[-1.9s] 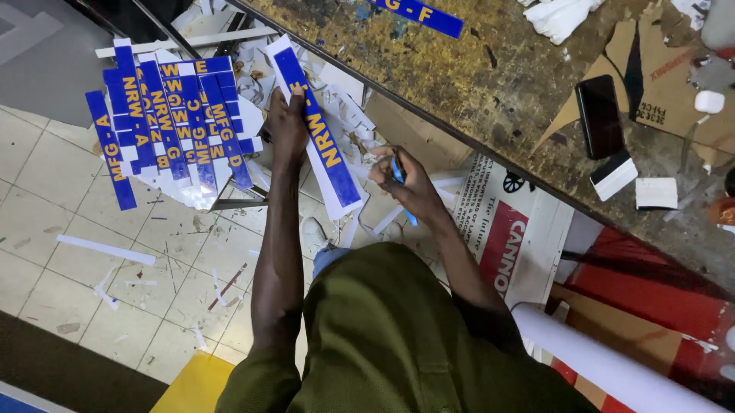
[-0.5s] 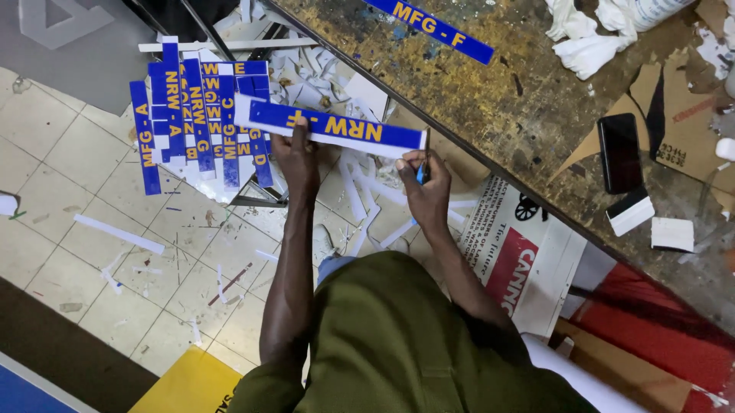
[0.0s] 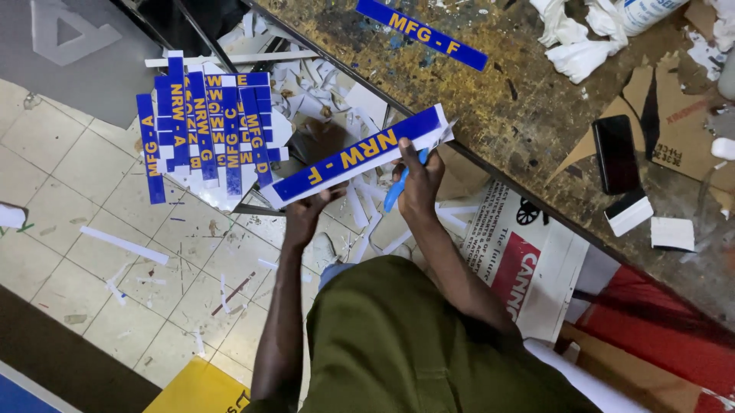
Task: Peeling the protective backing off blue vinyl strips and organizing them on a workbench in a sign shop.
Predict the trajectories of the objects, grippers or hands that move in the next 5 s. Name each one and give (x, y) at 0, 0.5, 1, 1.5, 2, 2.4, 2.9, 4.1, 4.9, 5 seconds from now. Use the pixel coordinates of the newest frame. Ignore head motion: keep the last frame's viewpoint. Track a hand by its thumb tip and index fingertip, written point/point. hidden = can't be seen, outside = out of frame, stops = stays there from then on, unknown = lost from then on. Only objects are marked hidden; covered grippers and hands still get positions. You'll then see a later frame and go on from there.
blue NRW - F sign strip with white backing: (358, 156) (342, 168) (333, 172) (321, 170) (344, 176) (350, 181) (355, 182) (374, 191) (389, 177) (389, 177)
blue utility knife: (411, 172) (379, 152) (391, 169) (388, 173) (399, 165) (392, 143) (393, 138) (409, 138) (414, 129) (414, 129)
left hand: (331, 192)/(328, 172) (361, 156)/(360, 137) (346, 140)/(342, 132) (348, 144)/(344, 135) (352, 137)/(347, 126) (360, 129)/(359, 121) (365, 131)/(366, 122) (389, 127)/(392, 129) (395, 100)/(398, 124) (396, 100)/(398, 124)
right hand: (402, 139)/(406, 140) (357, 152)/(376, 167) (385, 177)/(387, 160) (384, 174)/(384, 161) (389, 171)/(391, 164) (402, 142)/(386, 148) (404, 136)/(388, 144) (413, 128)/(400, 140) (417, 114)/(389, 133) (415, 113)/(389, 129)

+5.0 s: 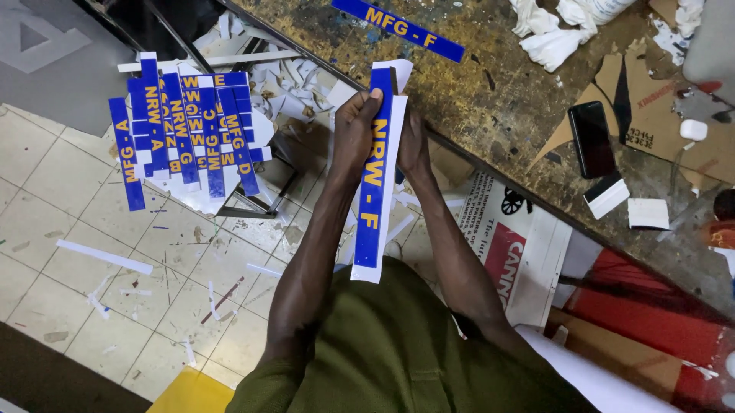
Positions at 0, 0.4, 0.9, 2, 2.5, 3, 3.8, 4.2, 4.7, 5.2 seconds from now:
blue NRW - F sign strip with white backing: (376, 168) (377, 165) (371, 154) (373, 162) (371, 163) (368, 156) (353, 150) (350, 151) (356, 143) (363, 122)
blue utility knife: (399, 120) (400, 125) (398, 168) (392, 113) (394, 123) (394, 161) (385, 199) (377, 193) (380, 187) (381, 178)
left hand: (379, 90)/(383, 114) (378, 87)/(383, 110) (362, 81)/(373, 100) (366, 84)/(375, 107) (364, 86)/(372, 109) (354, 84)/(365, 107) (335, 82)/(343, 104) (326, 87)/(334, 104) (355, 143)/(360, 152) (354, 127)/(367, 138)
right hand: (399, 103)/(374, 121) (403, 104)/(375, 121) (387, 121)/(365, 150) (403, 90)/(371, 110) (397, 100)/(370, 117) (378, 120)/(368, 145) (379, 159)/(354, 170) (362, 177)/(360, 176) (382, 151)/(362, 168) (381, 140)/(376, 160)

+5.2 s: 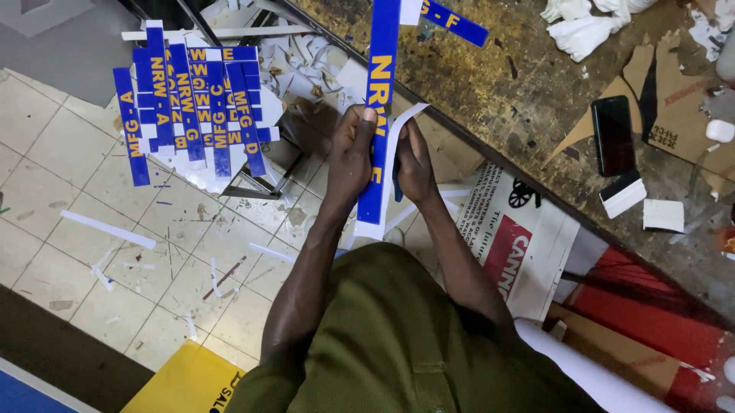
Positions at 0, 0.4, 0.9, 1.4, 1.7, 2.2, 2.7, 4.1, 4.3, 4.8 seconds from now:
blue NRW - F sign strip with white backing: (379, 106) (384, 96) (383, 81) (354, 61) (340, 58) (348, 72) (345, 80) (346, 75) (342, 82) (318, 75)
blue utility knife: (396, 166) (401, 157) (405, 156) (386, 169) (382, 192) (410, 191) (395, 191) (415, 178) (413, 180) (390, 183)
left hand: (370, 111)/(382, 123) (380, 97)/(391, 110) (374, 82)/(388, 91) (346, 59)/(364, 74) (332, 57)/(347, 72) (339, 73)/(367, 80) (345, 96)/(367, 87) (389, 153)/(393, 140) (353, 136)/(386, 134) (343, 126)/(353, 123)
right hand: (399, 126)/(392, 147) (409, 116)/(400, 129) (411, 114)/(407, 131) (385, 147)/(387, 160) (385, 180)/(387, 187) (399, 162)/(389, 157) (371, 174)/(377, 165) (396, 157)/(396, 145) (395, 158)/(396, 146) (383, 154)/(371, 150)

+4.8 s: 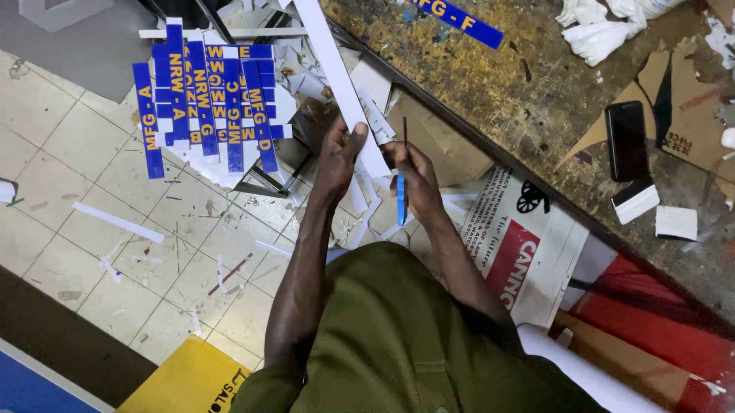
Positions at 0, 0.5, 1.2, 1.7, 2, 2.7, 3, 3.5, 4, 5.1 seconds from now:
blue NRW - F sign strip with white backing: (338, 71) (357, 71) (367, 63) (364, 60) (372, 74) (355, 61) (343, 59) (294, 56) (253, 105) (262, 113)
blue utility knife: (402, 181) (384, 152) (388, 154) (390, 161) (396, 174) (411, 189) (414, 175) (434, 148) (401, 157) (406, 149)
left hand: (360, 122)/(369, 120) (363, 111)/(374, 136) (368, 105)/(373, 125) (369, 98)/(375, 119) (376, 104)/(382, 123) (362, 90)/(374, 108) (378, 91)/(381, 106) (390, 119)/(361, 102) (371, 117)/(340, 106) (371, 121)/(345, 113)
right hand: (397, 152)/(384, 148) (392, 118)/(376, 141) (388, 113)/(379, 146) (394, 124)/(381, 159) (398, 137)/(385, 167) (421, 154)/(401, 149) (399, 146)/(397, 144) (421, 146)/(436, 116) (390, 163)/(389, 142) (391, 154)/(388, 135)

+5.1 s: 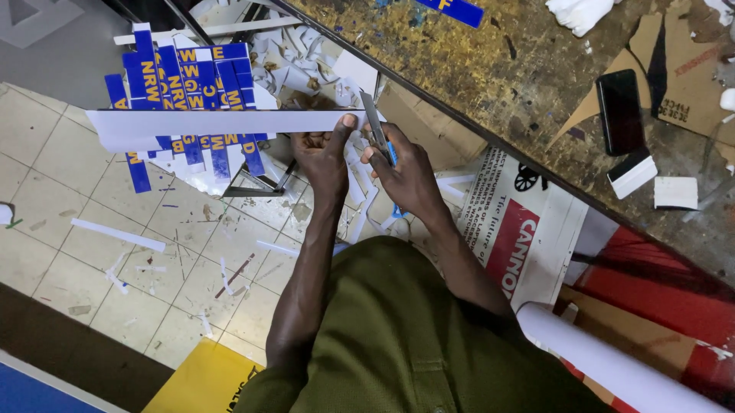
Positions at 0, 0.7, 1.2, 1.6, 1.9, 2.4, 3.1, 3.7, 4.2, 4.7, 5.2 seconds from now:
blue NRW - F sign strip with white backing: (233, 123) (252, 151) (256, 156) (259, 161) (263, 164) (257, 161) (264, 123) (299, 109) (300, 101) (316, 96) (316, 101)
blue utility knife: (385, 145) (388, 145) (390, 146) (388, 144) (386, 145) (379, 144) (400, 146) (415, 140) (413, 149) (413, 177) (404, 164)
left hand: (348, 118)/(320, 112) (351, 127)/(333, 122) (357, 120)/(331, 123) (364, 120)/(338, 125) (360, 119)/(335, 126) (364, 118)/(337, 124) (357, 118)/(337, 121) (385, 129)/(370, 128) (392, 127)/(376, 143) (274, 112)/(311, 67) (314, 97)/(301, 93)
right hand: (370, 152)/(365, 132) (375, 149)/(369, 130) (374, 152)/(368, 133) (375, 148)/(371, 129) (373, 148)/(370, 131) (364, 144)/(363, 130) (385, 138)/(382, 126) (394, 126)/(397, 126) (390, 139)/(396, 133) (404, 150)/(399, 147) (394, 142)/(393, 139)

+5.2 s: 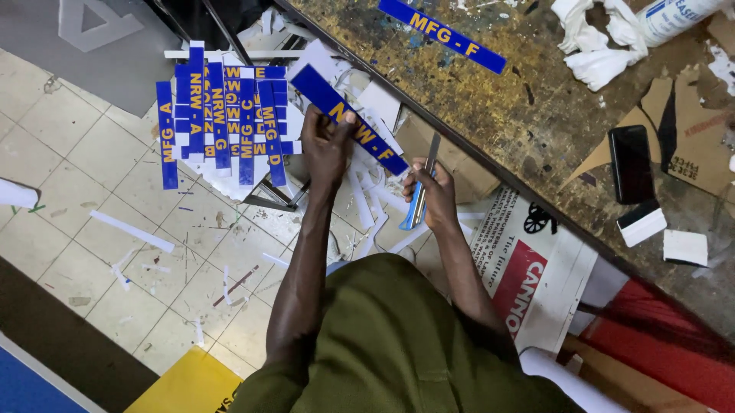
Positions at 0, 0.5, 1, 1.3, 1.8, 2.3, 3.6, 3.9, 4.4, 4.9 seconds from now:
blue NRW - F sign strip with white backing: (348, 119) (349, 151) (356, 154) (364, 133) (342, 113) (354, 103) (346, 98) (346, 101) (343, 101) (328, 87)
blue utility knife: (421, 187) (400, 166) (385, 157) (389, 155) (389, 163) (392, 169) (382, 177) (384, 184) (387, 204) (422, 202)
left hand: (348, 114)/(336, 110) (349, 144)/(343, 147) (359, 175)/(356, 179) (336, 166)/(350, 182) (346, 145)/(356, 170) (353, 135)/(362, 159) (354, 121)/(365, 139) (355, 124)/(365, 140) (350, 116)/(360, 129) (338, 110)/(348, 129)
right hand: (414, 165)/(413, 163) (400, 136)/(395, 137) (365, 161)/(366, 138) (365, 154)/(376, 128) (378, 170)/(386, 144) (403, 152)/(391, 155) (378, 147)/(375, 165) (372, 160)/(375, 173) (385, 169)/(375, 196) (413, 182)/(403, 168)

